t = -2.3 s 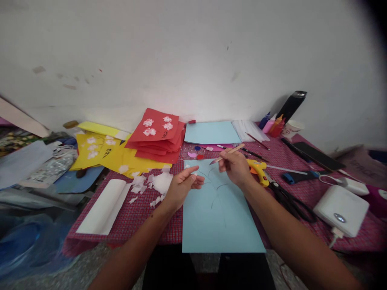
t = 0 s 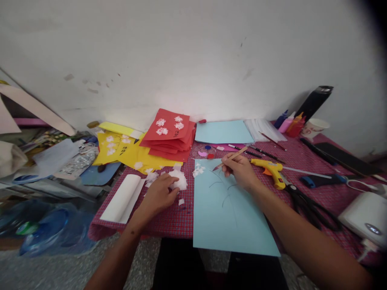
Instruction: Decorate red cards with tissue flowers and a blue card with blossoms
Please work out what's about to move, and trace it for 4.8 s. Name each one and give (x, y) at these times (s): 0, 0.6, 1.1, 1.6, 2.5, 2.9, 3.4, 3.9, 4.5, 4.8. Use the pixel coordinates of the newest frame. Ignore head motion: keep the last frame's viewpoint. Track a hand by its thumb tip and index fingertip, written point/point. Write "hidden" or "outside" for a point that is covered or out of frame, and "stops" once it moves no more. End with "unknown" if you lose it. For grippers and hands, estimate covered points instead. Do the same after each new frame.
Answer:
wooden-handled paintbrush: (230, 159) (229, 159) (229, 159) (229, 159) (229, 160) (229, 159) (230, 157) (242, 155) (235, 157) (234, 157)
small white tissue piece: hidden hidden hidden hidden hidden (173, 169) (180, 168) (209, 156) (210, 159) (211, 160)
left hand: (177, 188)/(179, 182) (173, 183)/(177, 182) (176, 182)/(177, 185) (173, 179)/(175, 183) (173, 179)/(174, 184) (172, 171)/(172, 173) (180, 169)/(178, 169) (210, 156)/(207, 155) (212, 160)/(211, 158) (213, 162)/(212, 156)
right hand: (222, 159)/(225, 162) (222, 160)/(224, 162) (222, 160)/(224, 162) (221, 160)/(224, 163) (221, 160)/(224, 163) (221, 159)/(224, 163) (223, 156)/(219, 160) (232, 154)/(229, 154) (225, 157)/(223, 157) (225, 157)/(223, 157)

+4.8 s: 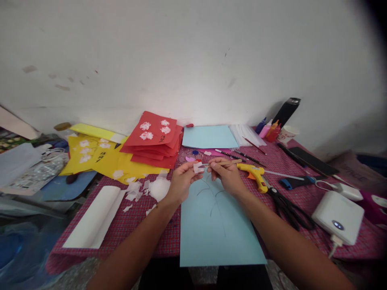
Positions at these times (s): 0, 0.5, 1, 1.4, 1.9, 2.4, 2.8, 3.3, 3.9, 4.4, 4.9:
wooden-handled paintbrush: (221, 164) (221, 163) (222, 164) (222, 162) (220, 163) (219, 162) (219, 163) (220, 161) (221, 161) (226, 158) (226, 158)
small white tissue piece: (198, 168) (199, 167) (203, 172) (205, 174) (206, 176) (205, 176) (206, 177) (206, 176) (207, 176) hidden hidden
left hand: (200, 169)/(199, 163) (200, 168)/(198, 164) (204, 171)/(203, 168) (207, 175)/(205, 167) (209, 178)/(208, 169) (207, 177)/(207, 166) (208, 179)/(210, 167) (207, 177)/(207, 165) (208, 178)/(207, 166) (183, 166)/(185, 156) (174, 171)/(180, 162)
right hand: (212, 164)/(210, 164) (212, 164)/(210, 164) (211, 166)/(209, 166) (212, 164)/(212, 168) (211, 166)/(213, 169) (212, 168)/(209, 167) (211, 167)/(212, 171) (212, 164)/(210, 170) (217, 159)/(215, 165) (220, 156)/(221, 162) (219, 156)/(220, 163)

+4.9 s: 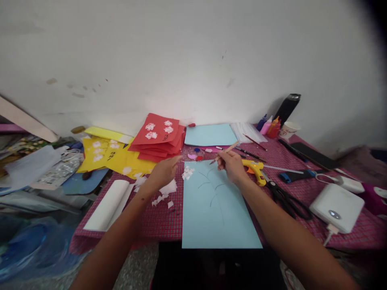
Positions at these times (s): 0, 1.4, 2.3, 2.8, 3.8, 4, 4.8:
small white tissue piece: hidden hidden (181, 166) (204, 164) stops
left hand: (176, 166)/(182, 158) (167, 179)/(164, 186) (179, 168)/(177, 170) (202, 165)/(201, 165) (205, 166)/(206, 165) stops
right hand: (218, 152)/(219, 158) (215, 155)/(215, 162) (214, 156)/(212, 159) (217, 152)/(214, 155) (213, 155)/(211, 157) (212, 156)/(210, 159) (210, 158)/(212, 163)

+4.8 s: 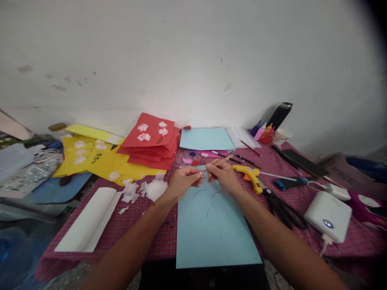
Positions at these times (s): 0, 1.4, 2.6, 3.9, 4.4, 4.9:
wooden-handled paintbrush: (218, 163) (224, 157) (220, 160) (217, 163) (218, 163) (226, 161)
small white tissue piece: (201, 173) (198, 172) (176, 171) (174, 173) (174, 173) hidden
small white tissue piece: hidden hidden hidden hidden (158, 185) (193, 167)
left hand: (204, 175)/(202, 173) (199, 171)/(197, 170) (175, 170)/(178, 171) (162, 199)/(162, 196) (156, 188)/(157, 190) (195, 166)/(192, 165)
right hand: (208, 165)/(210, 169) (219, 157)/(217, 161) (213, 161)/(213, 167) (211, 162)/(211, 168) (211, 162)/(211, 168) (217, 161)/(215, 160)

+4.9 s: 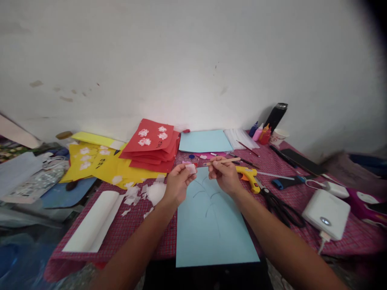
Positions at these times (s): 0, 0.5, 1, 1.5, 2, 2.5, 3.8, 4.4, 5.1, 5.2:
wooden-handled paintbrush: (221, 162) (214, 166) (214, 164) (213, 166) (214, 166) (214, 165) (220, 160) (217, 162) stops
small white tissue piece: (190, 168) (192, 170) (194, 171) (196, 174) (199, 175) (200, 175) (194, 172) hidden hidden hidden
left hand: (192, 168)/(189, 166) (192, 170)/(191, 167) (197, 174)/(194, 166) (196, 173)/(194, 168) (198, 174)/(196, 170) (199, 176)/(197, 172) (193, 173)/(191, 169) (170, 174)/(174, 173) (164, 198)/(165, 199) (164, 198)/(164, 200)
right hand: (213, 163)/(211, 162) (205, 168)/(204, 168) (206, 167)/(205, 167) (204, 169)/(203, 170) (204, 168)/(203, 169) (204, 170)/(203, 169) (212, 160)/(213, 164) (210, 162)/(212, 165) (207, 165)/(209, 169) (207, 165)/(209, 169)

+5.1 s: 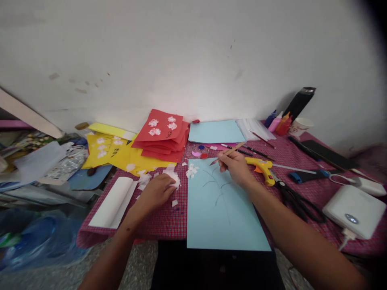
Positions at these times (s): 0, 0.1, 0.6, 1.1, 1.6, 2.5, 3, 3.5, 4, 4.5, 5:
wooden-handled paintbrush: (227, 154) (227, 154) (226, 155) (224, 156) (222, 158) stops
small white tissue piece: hidden hidden hidden (183, 178) (187, 185) (198, 166) (200, 166) (199, 167) (198, 166) (200, 167) (203, 170)
left hand: (175, 186)/(176, 187) (175, 186)/(175, 187) (172, 184)/(173, 189) (182, 172)/(182, 175) (187, 170)/(187, 177) (198, 166)/(201, 168) (203, 174)/(206, 169) (203, 171)/(207, 168) (201, 168)/(206, 169) (203, 173)/(207, 170) (204, 172)/(208, 177)
right hand: (219, 155)/(221, 159) (219, 155)/(221, 159) (218, 155)/(220, 160) (217, 159)/(215, 158) (216, 161)/(212, 161) (215, 159)/(213, 158) (214, 159)/(212, 158) (214, 160)/(212, 159) (214, 160)/(210, 159) (214, 159)/(211, 159) (213, 161)/(211, 163)

